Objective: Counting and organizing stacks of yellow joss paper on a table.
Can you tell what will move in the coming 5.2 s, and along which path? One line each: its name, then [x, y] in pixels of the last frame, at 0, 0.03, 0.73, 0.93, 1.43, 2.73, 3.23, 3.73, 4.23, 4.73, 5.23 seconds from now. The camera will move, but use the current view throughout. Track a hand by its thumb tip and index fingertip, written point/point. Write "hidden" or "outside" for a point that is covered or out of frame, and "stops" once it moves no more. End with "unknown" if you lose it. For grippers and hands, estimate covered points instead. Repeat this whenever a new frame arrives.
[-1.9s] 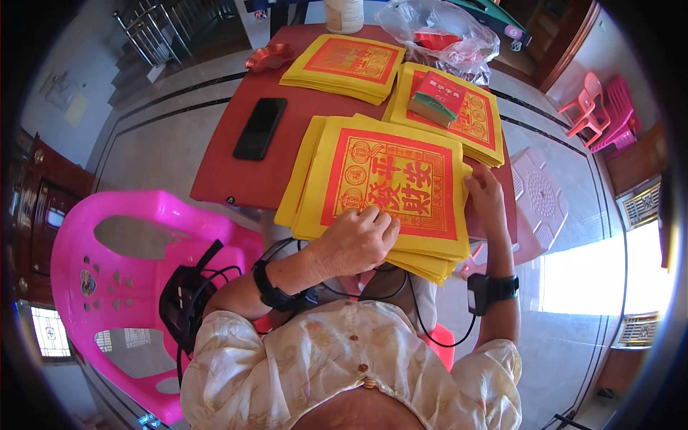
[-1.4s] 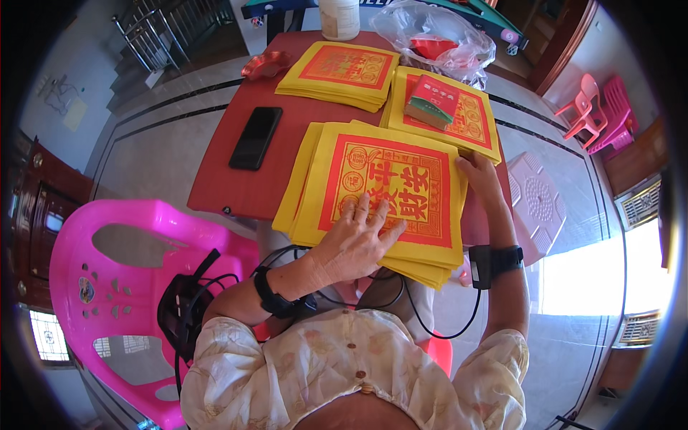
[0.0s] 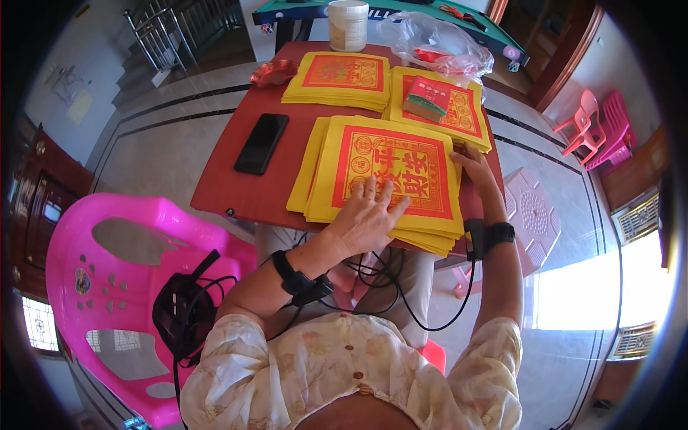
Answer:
left hand: [393, 227]/[407, 194] [392, 227]/[406, 195] [346, 244]/[356, 198] [337, 248]/[351, 205] [328, 245]/[345, 205] [318, 238]/[341, 203] [317, 238]/[339, 203] [324, 217]/[329, 195] [321, 218]/[320, 214] [320, 220]/[317, 215] [318, 204]/[317, 203]
right hand: [451, 150]/[451, 141] [451, 152]/[451, 142] [459, 193]/[462, 171] [446, 204]/[445, 187] [445, 209]/[443, 193] [443, 202]/[442, 186] [443, 200]/[442, 187] unknown

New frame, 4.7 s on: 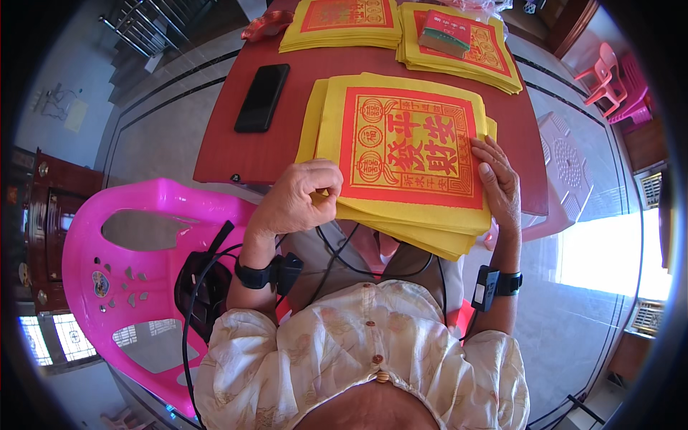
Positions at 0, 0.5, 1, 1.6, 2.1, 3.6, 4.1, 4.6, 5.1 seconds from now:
left hand: [332, 196]/[327, 193] [327, 178]/[326, 177] [322, 151]/[320, 151] [334, 175]/[335, 163] [335, 218]/[355, 184] [331, 214]/[361, 185] unknown

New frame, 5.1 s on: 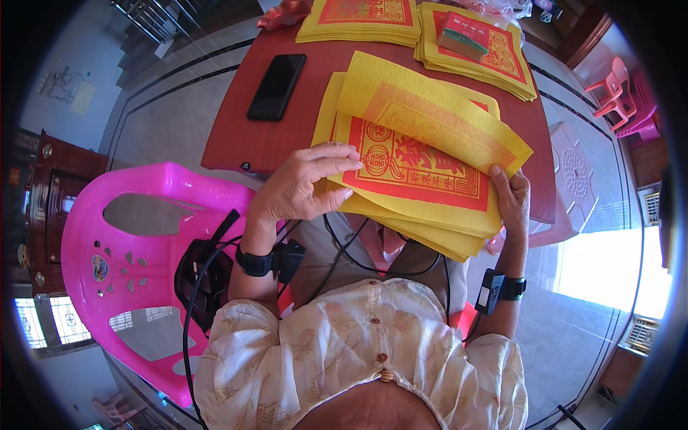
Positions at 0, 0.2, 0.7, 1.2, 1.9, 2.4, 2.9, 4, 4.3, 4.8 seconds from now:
left hand: [345, 191]/[359, 163] [345, 186]/[354, 162] [339, 162]/[340, 150] [335, 143]/[336, 134] [339, 197]/[354, 168] [339, 211]/[364, 174] [339, 209]/[364, 174] [351, 191]/[354, 166] [340, 186]/[347, 167] [339, 161]/[338, 149]
right hand: [494, 165]/[487, 170] [493, 165]/[486, 168] [513, 165]/[492, 153] [487, 178]/[486, 149] [495, 166]/[487, 168] [493, 166]/[485, 170] [493, 167]/[485, 171] [492, 167]/[485, 174] [494, 169]/[486, 170] [515, 167]/[498, 144]

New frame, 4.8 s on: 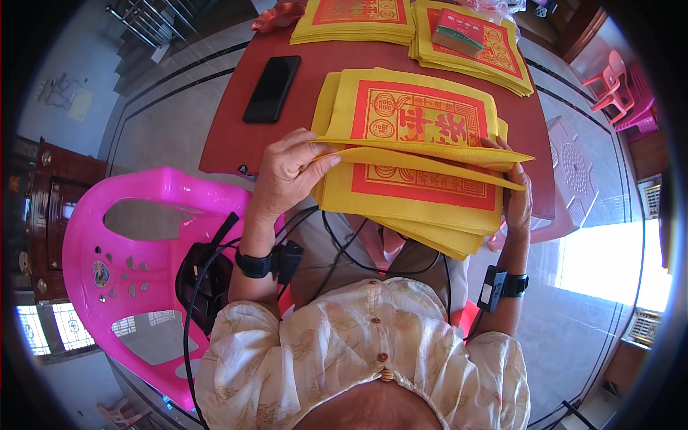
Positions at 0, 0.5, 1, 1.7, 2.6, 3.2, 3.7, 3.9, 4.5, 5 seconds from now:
left hand: [336, 158]/[334, 146] [336, 144]/[335, 135] [327, 139]/[323, 122] [342, 209]/[359, 175] [338, 208]/[359, 174] [337, 207]/[359, 175] [344, 198]/[355, 166] [344, 193]/[353, 159] [328, 176]/[344, 159] [337, 160]/[335, 148]
right hand: [515, 159]/[497, 137] [524, 166]/[497, 147] [493, 164]/[484, 156] [497, 158]/[485, 163] [493, 160]/[485, 168] [493, 160]/[482, 166] [492, 160]/[483, 166] [491, 161]/[483, 168] [504, 160]/[489, 157] [513, 162]/[491, 157]

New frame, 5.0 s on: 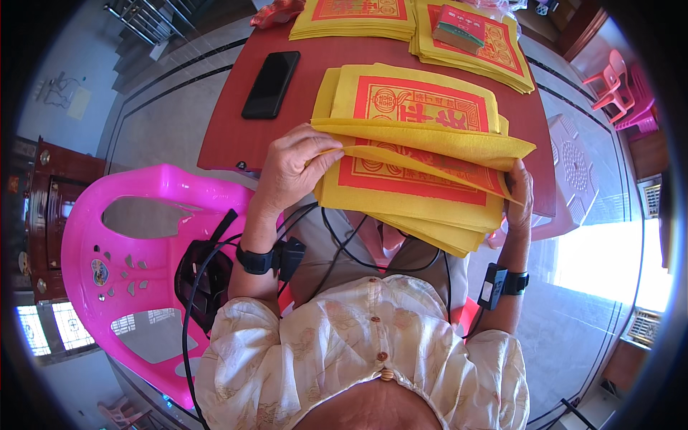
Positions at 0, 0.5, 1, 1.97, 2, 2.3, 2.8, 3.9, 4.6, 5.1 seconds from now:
left hand: [339, 153]/[337, 141] [340, 140]/[338, 134] [331, 132]/[329, 120] [348, 204]/[359, 171] [349, 204]/[359, 171] [349, 205]/[359, 171] [346, 205]/[357, 173] [340, 182]/[351, 161] [343, 170]/[351, 156] [340, 148]/[339, 138]
right hand: [518, 157]/[494, 152] [527, 159]/[500, 142] [491, 162]/[488, 146] [497, 156]/[488, 156] [497, 156]/[488, 157] [495, 155]/[488, 156] [496, 157]/[485, 158] [496, 158]/[487, 164] [506, 158]/[494, 150] [512, 159]/[495, 151]

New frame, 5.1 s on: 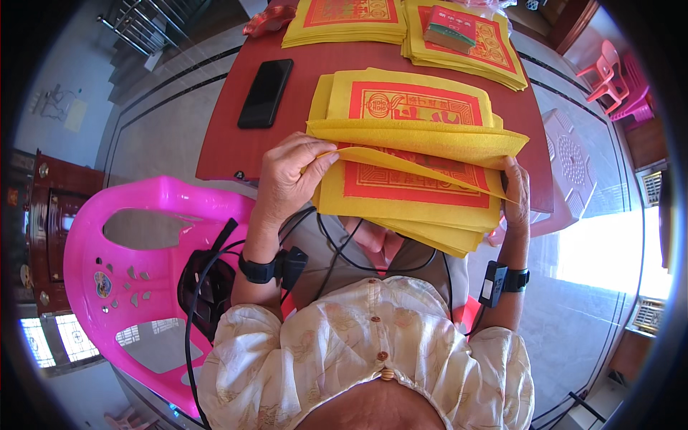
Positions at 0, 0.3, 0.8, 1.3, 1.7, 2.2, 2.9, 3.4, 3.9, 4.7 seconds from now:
left hand: [335, 152]/[333, 142] [334, 142]/[334, 135] [333, 143]/[331, 138] [315, 139]/[311, 116] [349, 188]/[350, 166] [350, 215]/[354, 175] [347, 216]/[357, 178] [348, 214]/[359, 178] [347, 213]/[361, 178] [349, 205]/[358, 176]
right hand: [508, 155]/[490, 148] [517, 156]/[492, 149] [500, 172]/[484, 147] [492, 157]/[483, 153] stops

